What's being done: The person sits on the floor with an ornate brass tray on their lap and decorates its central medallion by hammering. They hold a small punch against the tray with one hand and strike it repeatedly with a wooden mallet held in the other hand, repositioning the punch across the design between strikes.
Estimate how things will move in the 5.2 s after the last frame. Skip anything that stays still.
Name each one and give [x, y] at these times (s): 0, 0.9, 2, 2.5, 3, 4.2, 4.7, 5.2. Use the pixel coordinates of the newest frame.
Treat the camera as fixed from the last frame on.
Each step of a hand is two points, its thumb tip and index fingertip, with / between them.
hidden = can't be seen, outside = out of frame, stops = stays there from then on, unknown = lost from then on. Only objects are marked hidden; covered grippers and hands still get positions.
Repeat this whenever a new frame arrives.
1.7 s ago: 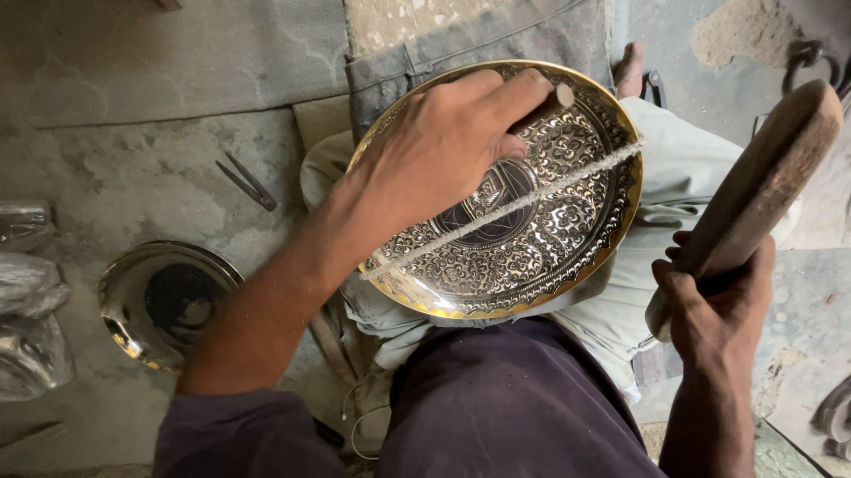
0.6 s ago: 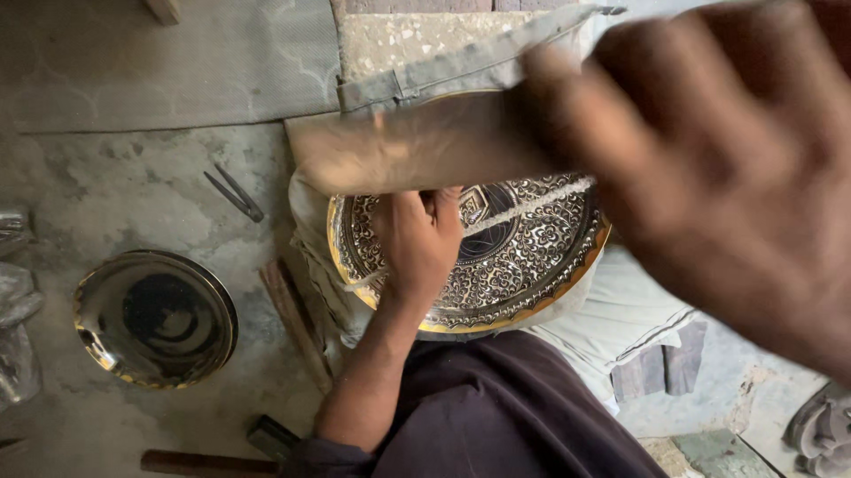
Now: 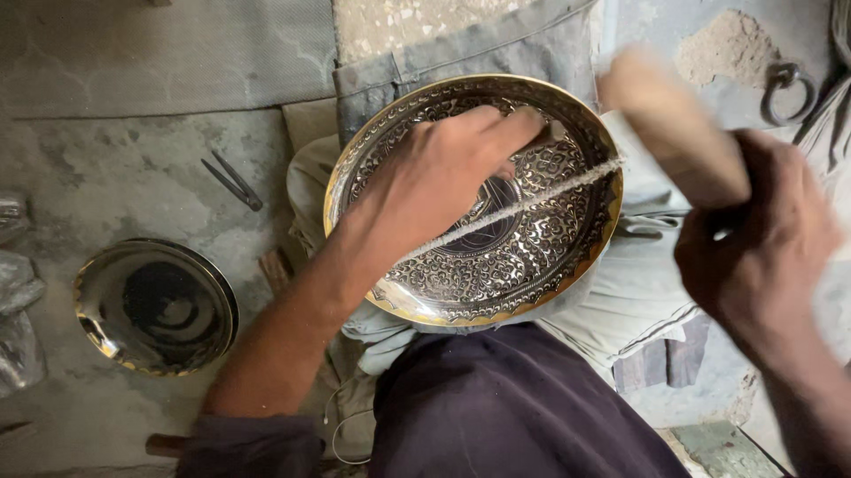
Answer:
wooden bar mallet: [694, 159] [652, 127] [747, 184] [668, 285] [637, 301] [635, 241] [595, 72] [471, 84]
small punch: [539, 137] hidden [472, 115] [565, 193] [564, 205] [544, 173] [437, 131] hidden
left hand: [497, 152]/[533, 126] [488, 134]/[516, 113] [485, 153]/[477, 104] [524, 167]/[561, 164] [543, 188]/[571, 199] [507, 160]/[546, 157] [453, 144]/[436, 123] [436, 159]/[415, 165]
right hand: [719, 202]/[726, 152] [708, 136]/[720, 91] [668, 244]/[757, 163] [595, 331]/[646, 306] [572, 319]/[648, 293] [596, 288]/[655, 244] [696, 62]/outside [574, 115]/[497, 3]

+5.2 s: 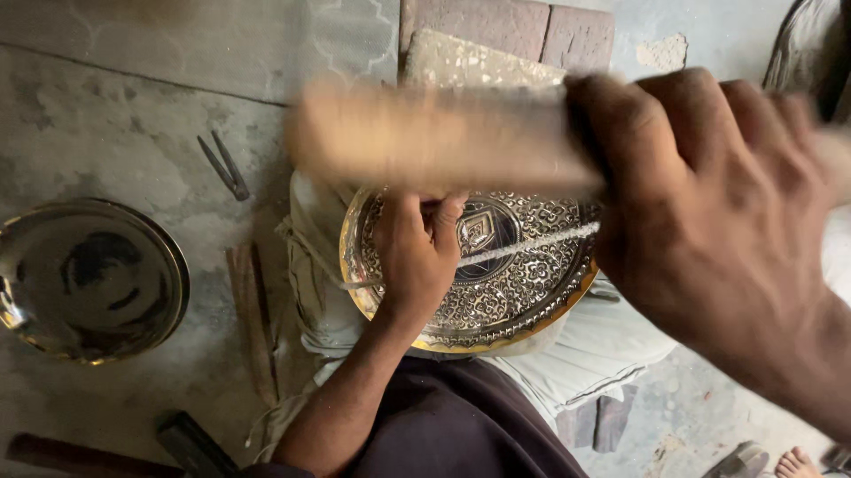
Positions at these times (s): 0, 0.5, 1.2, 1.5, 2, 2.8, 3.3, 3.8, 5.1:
wooden bar mallet: [539, 143] [489, 189] [555, 196] [538, 173] [684, 169] [679, 302] [627, 336] [672, 288] [565, 221]
small punch: hidden hidden hidden hidden [485, 169] [558, 211] [555, 231] [525, 184] hidden
left hand: [461, 196]/[439, 196] [451, 212]/[439, 233] [449, 222]/[437, 198] [454, 201]/[432, 189] [497, 197]/[489, 157] [525, 201]/[552, 192] [531, 215]/[551, 216] [506, 207]/[530, 167] [445, 190]/[421, 179]
right hand: [611, 187]/[581, 93] [553, 189]/[526, 120] [634, 195]/[607, 94] [640, 173]/[574, 105] [688, 221]/[703, 154] [612, 345]/[665, 322] [569, 356]/[634, 325] [609, 327]/[667, 302] [643, 237]/[624, 159]

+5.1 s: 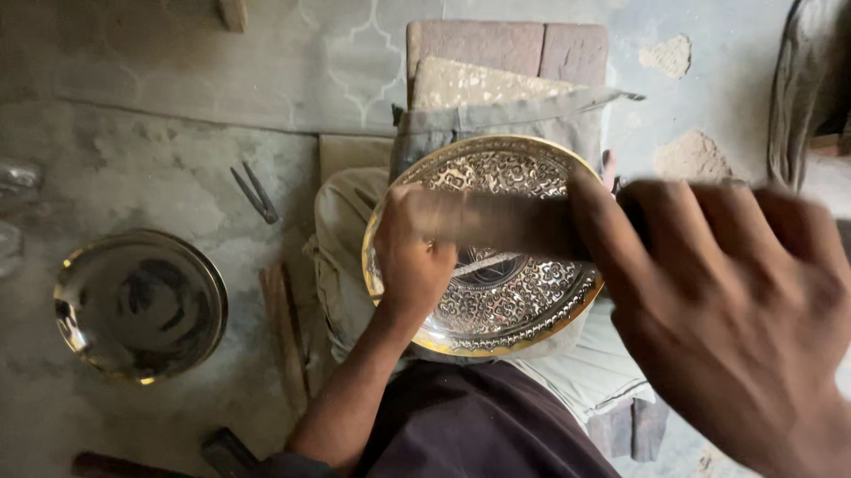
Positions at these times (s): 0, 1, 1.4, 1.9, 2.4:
wooden bar mallet: [558, 226] [653, 253] [634, 240] [655, 254] [681, 269]
small punch: hidden [521, 199] [513, 196] [515, 183] [541, 200]
left hand: [455, 205]/[433, 196] [492, 206]/[521, 191] [490, 209]/[516, 187] [511, 207]/[517, 172] [502, 211]/[548, 191]
right hand: [629, 235]/[603, 169] [595, 295]/[658, 261] [607, 284]/[649, 241] [622, 300]/[669, 254] [621, 295]/[663, 263]

